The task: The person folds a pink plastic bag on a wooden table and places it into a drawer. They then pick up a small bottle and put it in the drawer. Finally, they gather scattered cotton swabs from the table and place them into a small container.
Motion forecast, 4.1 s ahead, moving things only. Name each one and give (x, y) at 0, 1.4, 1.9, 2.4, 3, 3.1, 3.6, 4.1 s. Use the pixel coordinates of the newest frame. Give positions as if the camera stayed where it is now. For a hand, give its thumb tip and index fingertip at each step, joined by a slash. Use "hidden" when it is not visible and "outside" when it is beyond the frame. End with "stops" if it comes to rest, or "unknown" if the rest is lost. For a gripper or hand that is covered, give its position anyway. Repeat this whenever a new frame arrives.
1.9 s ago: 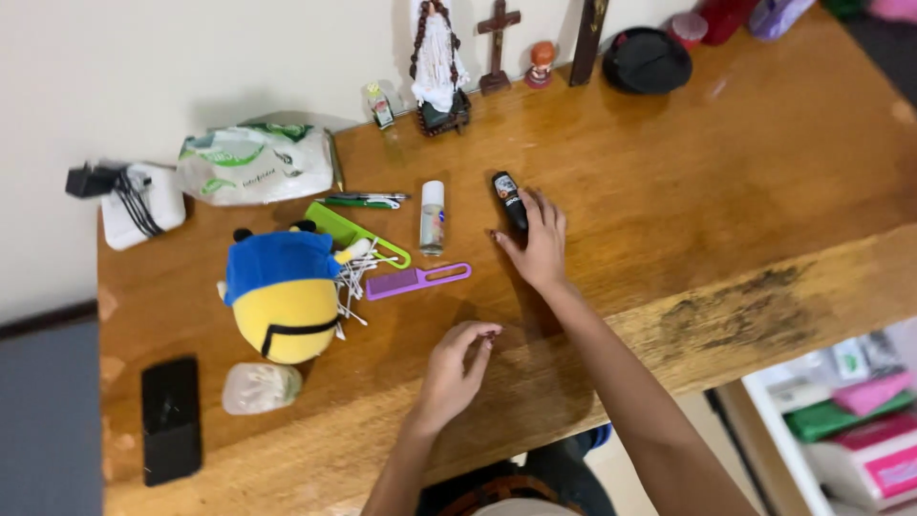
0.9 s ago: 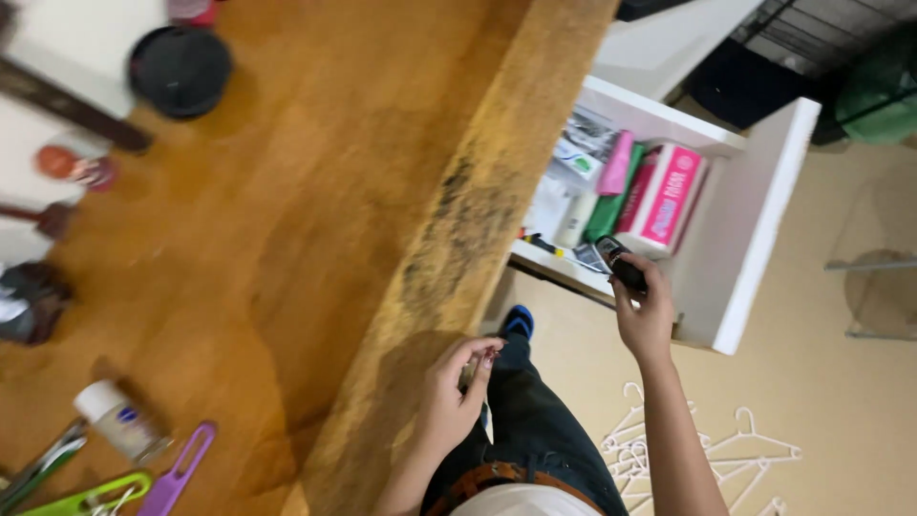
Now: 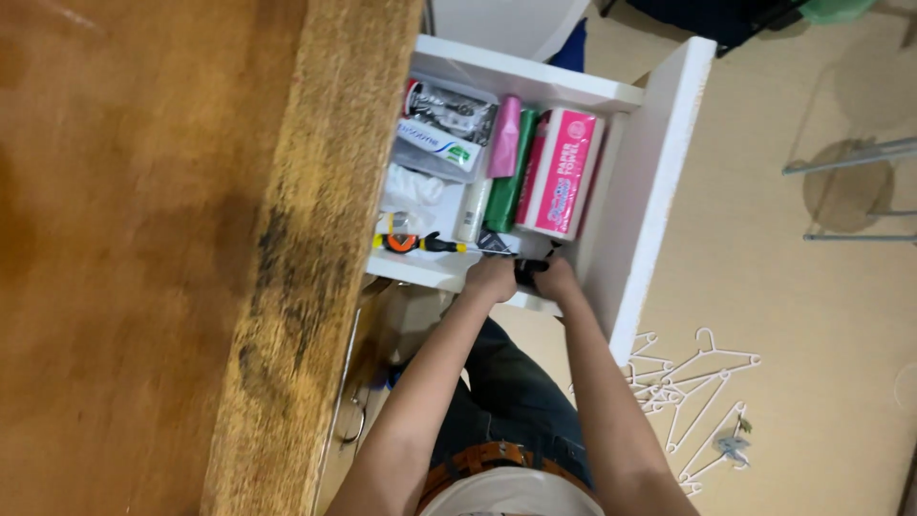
clear roll-on bottle with white cap: outside outside outside outside outside (265, 497) (512, 282) (519, 247)
left hand: (506, 273)/(510, 266) outside outside outside outside/(218, 470) (256, 470)/(285, 429) (470, 267)/(476, 253) (493, 236)/(495, 221)
right hand: (536, 273)/(541, 268) outside outside outside outside outside/(251, 472) (532, 299)/(531, 267) (546, 259)/(540, 242)

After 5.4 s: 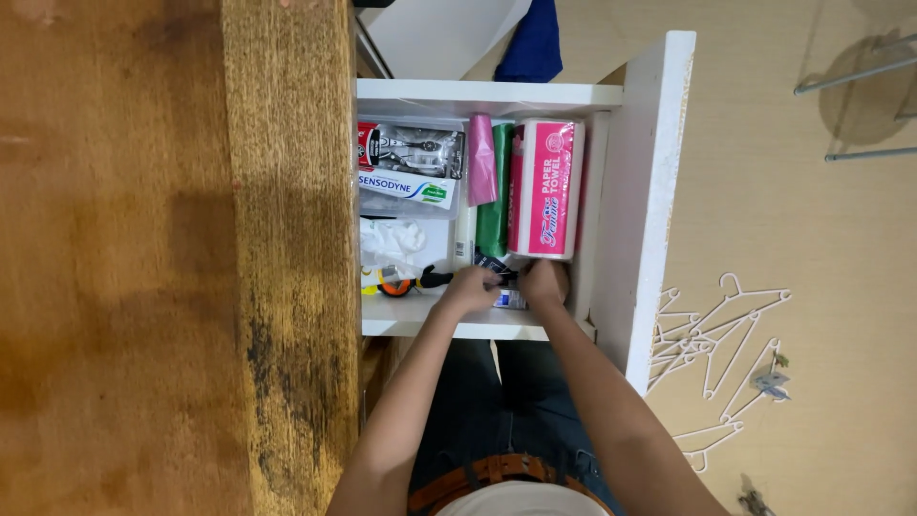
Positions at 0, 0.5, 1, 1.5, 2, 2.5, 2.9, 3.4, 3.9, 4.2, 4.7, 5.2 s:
small black deodorant bottle: (494, 268) (515, 273) (526, 277) (526, 277) (528, 268) (515, 267) (515, 267) (515, 267) hidden hidden hidden hidden
a couple of white cotton swabs: hidden hidden hidden hidden hidden (450, 281) (409, 367) outside outside outside outside outside
left hand: (496, 291)/(499, 277) (497, 275)/(500, 279) (498, 266)/(501, 268) (499, 270)/(498, 262) (498, 255)/(491, 249) (447, 276)/(438, 272) (390, 368)/(380, 342) outside outside outside outside outside
right hand: (524, 271)/(533, 265) (529, 277)/(539, 269) (539, 281)/(546, 280) (551, 292)/(556, 288) (529, 298)/(534, 280) (529, 294)/(533, 283) (425, 353)/(418, 356) outside outside outside outside outside

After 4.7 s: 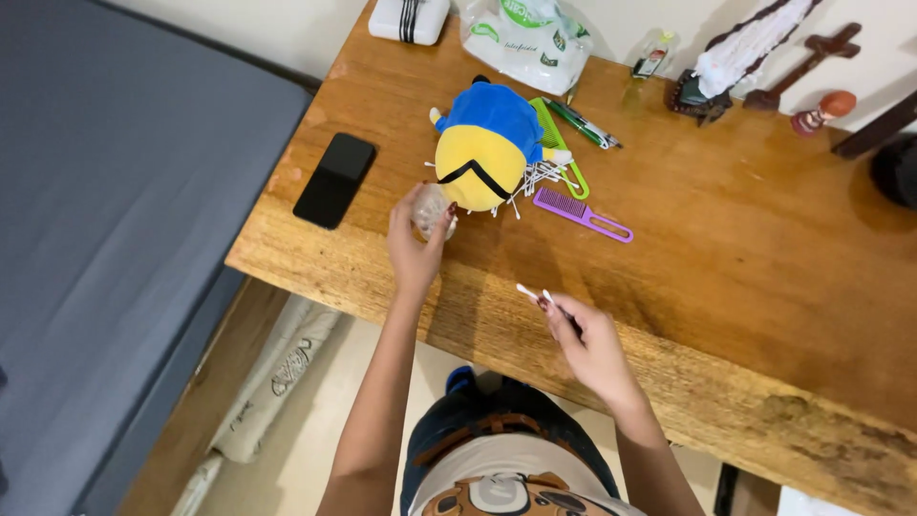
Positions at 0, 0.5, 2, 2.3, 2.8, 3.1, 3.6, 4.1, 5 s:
clear flip-lid cotton swab container: (433, 212) (486, 283) (540, 276) (550, 281) (549, 290) (538, 285) (534, 278) (537, 276) (545, 280)
yellow and blue minion plush: (487, 145) (487, 145) (487, 145) (487, 145) (487, 145) (487, 145) (487, 145) (487, 145) (428, 86)
a couple of white cotton swabs: (539, 298) (539, 283) (575, 265) (574, 282) hidden hidden hidden hidden hidden
left hand: (447, 215)/(423, 187) (476, 259)/(471, 254) (535, 263)/(520, 251) (547, 268)/(536, 252) (529, 260)/(541, 258) (530, 261)/(538, 250) (524, 248)/(519, 260) (494, 238)/(478, 190) (403, 125)/(381, 83)
right hand: (548, 312)/(539, 311) (548, 285)/(542, 279) (586, 270)/(582, 261) (585, 285)/(584, 276) (577, 271)/(577, 258) (565, 276)/(575, 279) (536, 267)/(545, 264) (546, 280)/(552, 268) (541, 279)/(547, 272)

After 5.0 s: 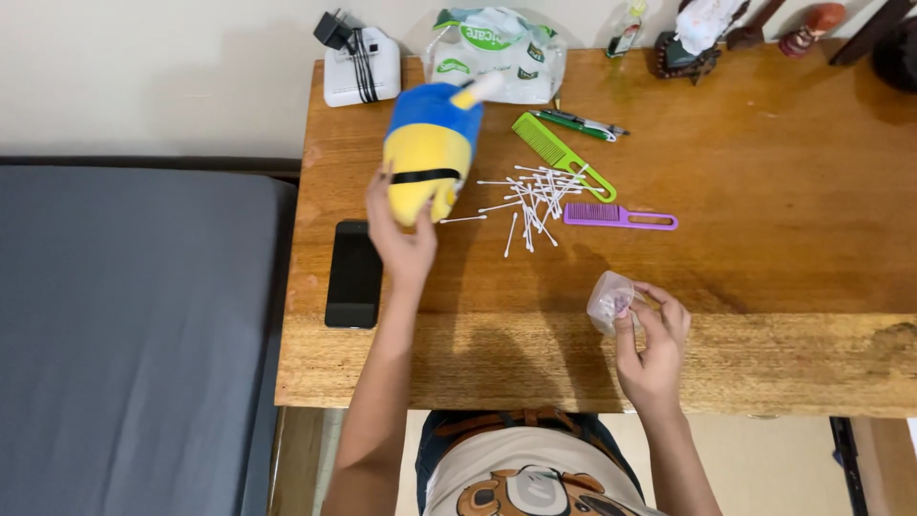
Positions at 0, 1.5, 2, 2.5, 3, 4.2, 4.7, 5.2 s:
clear flip-lid cotton swab container: (613, 304) (544, 304) (529, 297) (541, 285) stops
yellow and blue minion plush: (430, 149) (413, 168) stops
left hand: (423, 200)/(391, 169) (531, 323)/(518, 272) (528, 320)/(494, 271) (536, 301)/(508, 254) (540, 298)/(518, 253) stops
right hand: (620, 313)/(622, 302) (582, 264)/(574, 245) (545, 218)/(553, 212) (590, 241)/(590, 237) (582, 283)/(581, 283) (590, 266)/(575, 253) (566, 278)/(564, 269) (561, 293)/(557, 283)

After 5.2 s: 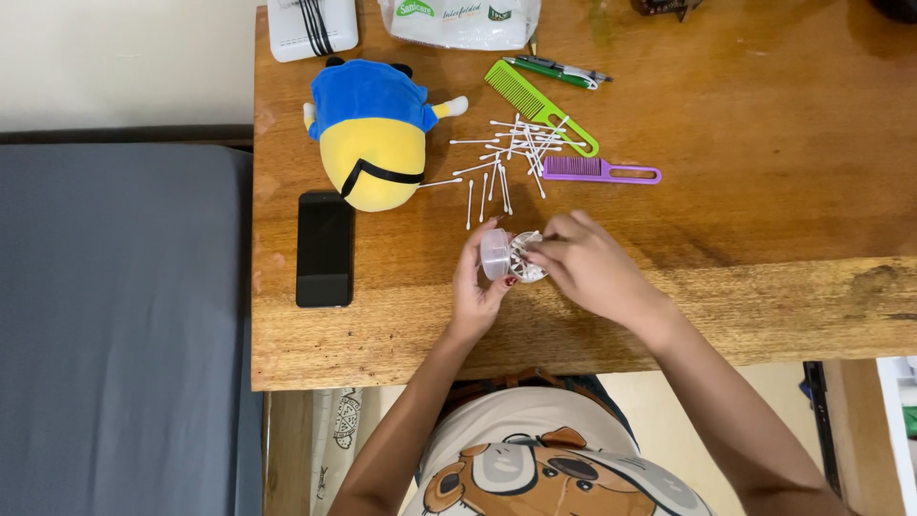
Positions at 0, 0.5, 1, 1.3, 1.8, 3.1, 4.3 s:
clear flip-lid cotton swab container: (521, 257) (521, 253) (527, 254) (533, 260) (540, 260) stops
bunch of white cotton swabs: (526, 142) (526, 142) (526, 142) (526, 142) (526, 142) (529, 174) (534, 195)
left hand: (513, 278)/(492, 223) (519, 278)/(494, 220) (525, 279)/(503, 220) (528, 293)/(504, 228) (469, 247)/(481, 206) (528, 184)/(531, 158) (522, 196)/(528, 189)
right hand: (536, 264)/(532, 254) (516, 293)/(524, 228) (526, 282)/(526, 255) (578, 210)/(572, 203) (526, 168)/(535, 126) (539, 192)/(534, 179) (545, 203)/(546, 197)

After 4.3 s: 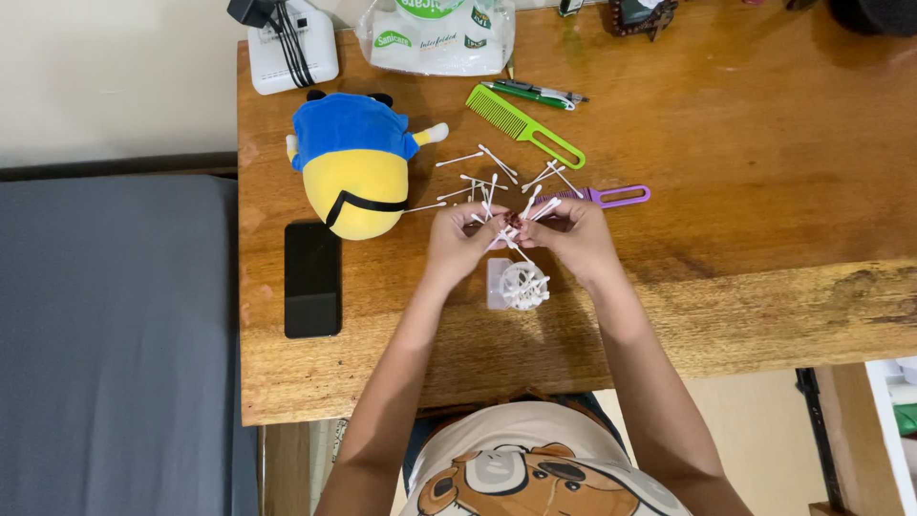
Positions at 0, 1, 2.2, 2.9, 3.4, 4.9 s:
bunch of white cotton swabs: (507, 222) (476, 217) (471, 221) (479, 222) (482, 220) (536, 232)
left hand: (502, 218)/(508, 211) (484, 222)/(481, 199) (479, 220)/(473, 194) (496, 227)/(494, 205) (488, 223)/(490, 200) (532, 240)/(538, 220)
right hand: (524, 225)/(525, 219) (555, 233)/(551, 224) (559, 276)/(534, 252) (577, 262)/(576, 238) (540, 275)/(546, 256) (577, 242)/(576, 223)

